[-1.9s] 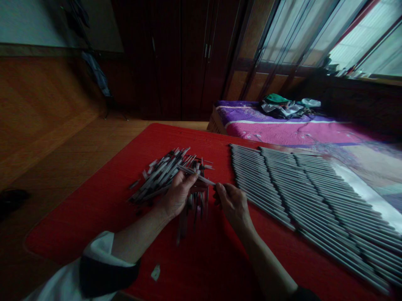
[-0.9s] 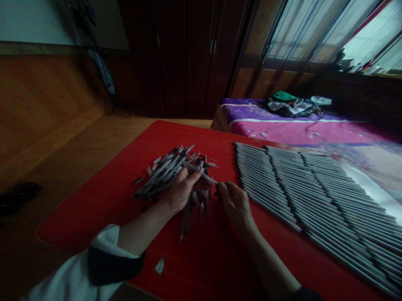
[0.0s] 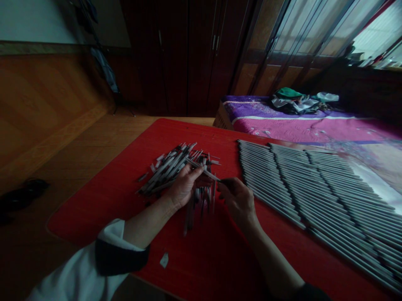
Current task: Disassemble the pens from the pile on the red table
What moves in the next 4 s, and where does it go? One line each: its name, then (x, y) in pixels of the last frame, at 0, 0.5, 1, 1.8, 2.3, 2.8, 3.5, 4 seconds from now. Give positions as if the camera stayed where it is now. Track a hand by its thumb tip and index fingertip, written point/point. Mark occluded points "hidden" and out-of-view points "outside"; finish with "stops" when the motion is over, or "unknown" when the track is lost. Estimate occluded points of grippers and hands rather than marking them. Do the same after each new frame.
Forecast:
grey pen: (203, 171) (204, 171) (193, 159) (218, 182) (226, 189) (225, 188) (227, 189) (229, 189)
translucent pen cap: hidden (215, 162) (214, 161) (247, 181) (244, 184) (244, 182) (242, 184) (246, 185)
left hand: (206, 167)/(205, 166) (207, 167)/(207, 168) (196, 158)/(196, 157) (219, 190)/(224, 192) (220, 195)/(226, 192) (219, 194)/(223, 192) (219, 194)/(223, 195) (226, 203)/(227, 193)
right hand: (219, 182)/(218, 183) (222, 180)/(220, 194) (220, 163)/(216, 161) (250, 181)/(248, 178) (244, 183)/(245, 181) (241, 183)/(238, 182) (240, 185)/(237, 185) (230, 195)/(228, 194)

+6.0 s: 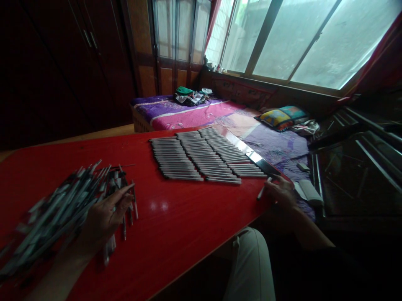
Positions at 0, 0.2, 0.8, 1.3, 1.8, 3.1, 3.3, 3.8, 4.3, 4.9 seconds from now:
grey pen: (264, 188) (259, 188) (254, 178) hidden hidden hidden hidden hidden hidden hidden
grey pen barrel: hidden hidden hidden hidden hidden (105, 210) (87, 205) (72, 191) (71, 191) (71, 187)
thin pen refill: hidden hidden hidden hidden hidden (131, 189) (128, 188) (127, 196) (124, 198) (129, 190)
left hand: (131, 197)/(133, 187) (130, 196)/(130, 186) (128, 196)/(129, 186) (112, 186)/(117, 182) (99, 193)/(95, 197) (100, 201)/(99, 203) (83, 187)/(82, 187) (45, 190)/(41, 191) (43, 189)/(36, 192) (45, 186)/(38, 189)
right hand: (265, 179)/(266, 176) (263, 187)/(259, 181) (255, 178)/(252, 177) (236, 176)/(235, 171) (135, 193)/(142, 195) (139, 192)/(139, 197) (136, 194)/(136, 200) (132, 202)/(131, 207) (130, 203)/(129, 208) (135, 192)/(134, 196)

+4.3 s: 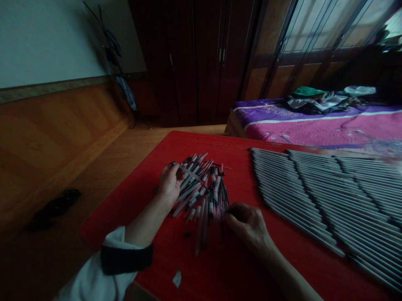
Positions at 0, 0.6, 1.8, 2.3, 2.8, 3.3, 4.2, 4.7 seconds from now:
grey pen barrel: (190, 173) (193, 172) (196, 168) (202, 172) (207, 177) (218, 186) stops
thin pen refill: (223, 205) (229, 200) (200, 165) hidden hidden hidden hidden hidden
small black pen tip: (187, 235) (187, 235) (187, 235) (188, 235) (239, 198) (239, 195) (236, 197) (236, 197)
left hand: (180, 165)/(177, 165) (183, 164)/(180, 164) (191, 169)/(188, 165) unknown
right hand: (227, 215)/(224, 218) (235, 206)/(232, 209) (207, 163)/(210, 153) (190, 235)/(190, 240) (237, 198)/(237, 196) (246, 196)/(247, 193) (239, 199)/(237, 196) (239, 199)/(236, 196)

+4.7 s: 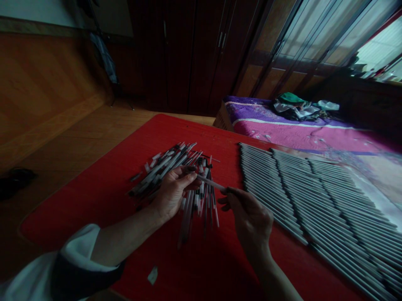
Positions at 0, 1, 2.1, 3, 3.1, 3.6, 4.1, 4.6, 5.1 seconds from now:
grey pen barrel: (209, 181) (208, 181) (207, 184) (206, 182) (206, 182) (205, 182) (200, 181) (185, 164) (184, 163)
left hand: (198, 176)/(196, 171) (197, 174)/(197, 169) (199, 175)/(198, 170) (198, 174)/(197, 170) (198, 174)/(197, 170) (197, 174)/(196, 169) (197, 174)/(194, 163) (194, 168)/(192, 166) (191, 167)/(190, 165)
right hand: (229, 193)/(226, 190) (225, 192)/(223, 195) (228, 192)/(222, 208) (226, 195)/(221, 201) (225, 195)/(220, 201) (223, 195)/(221, 197) (218, 197)/(216, 211) (209, 202)/(204, 196) (197, 209)/(196, 195)

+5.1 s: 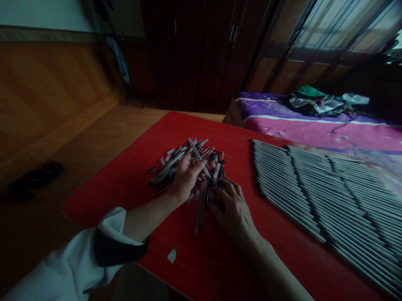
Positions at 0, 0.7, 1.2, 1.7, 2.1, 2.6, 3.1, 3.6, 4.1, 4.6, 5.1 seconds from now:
grey pen barrel: (199, 157) (210, 164) (222, 172) (218, 173) (222, 178) (236, 186) (236, 184) (236, 183) (235, 185) (236, 186) (241, 183)
translucent pen cap: hidden (226, 188) (233, 182) (234, 181) (244, 180) (253, 180) (252, 180) (247, 181) (246, 183) (244, 184) (247, 177)
left hand: (206, 161)/(204, 159) (216, 172)/(218, 165) (225, 188)/(229, 178) (221, 185)/(224, 175) (216, 187)/(221, 183) (222, 191)/(230, 189) (222, 189)/(230, 186) (222, 189)/(228, 187) (222, 191)/(227, 189) (221, 191)/(226, 191) (226, 190)/(232, 183)
right hand: (211, 201)/(209, 188) (225, 190)/(225, 187) (236, 181)/(235, 179) (238, 181)/(236, 180) (250, 179)/(248, 179) (259, 181)/(257, 181) (257, 181)/(256, 182) (252, 181)/(250, 180) (250, 180)/(248, 181) (247, 182)/(245, 185) (255, 181)/(254, 171)

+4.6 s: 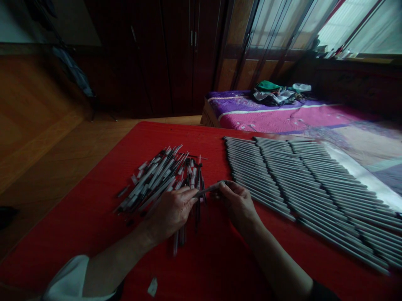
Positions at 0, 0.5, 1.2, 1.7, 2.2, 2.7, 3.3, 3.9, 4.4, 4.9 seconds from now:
grey pen barrel: (206, 191) (209, 188) (217, 196) (346, 267) (388, 290) (341, 261) (347, 256) hidden hidden hidden
translucent pen cap: (217, 186) (217, 179) (234, 184) (395, 281) outside hidden hidden hidden hidden hidden
thin pen refill: hidden hidden hidden hidden hidden hidden (205, 205) (205, 190) (207, 183) (210, 178)
left hand: (196, 198)/(203, 196) (199, 197)/(206, 187) (203, 201)/(209, 191) (200, 203)/(203, 187) (198, 200)/(200, 187) (195, 195)/(197, 183) (180, 177)/(184, 173) (178, 181)/(176, 183) (188, 206)/(178, 201) (187, 203)/(182, 200)
right hand: (218, 184)/(218, 186) (222, 182)/(223, 171) (222, 190)/(218, 187) (337, 264)/(317, 251) (389, 285)/(391, 286) (364, 276)/(360, 266) (295, 236)/(292, 230) (210, 202)/(212, 204) (215, 194)/(214, 199) (219, 191)/(216, 194)

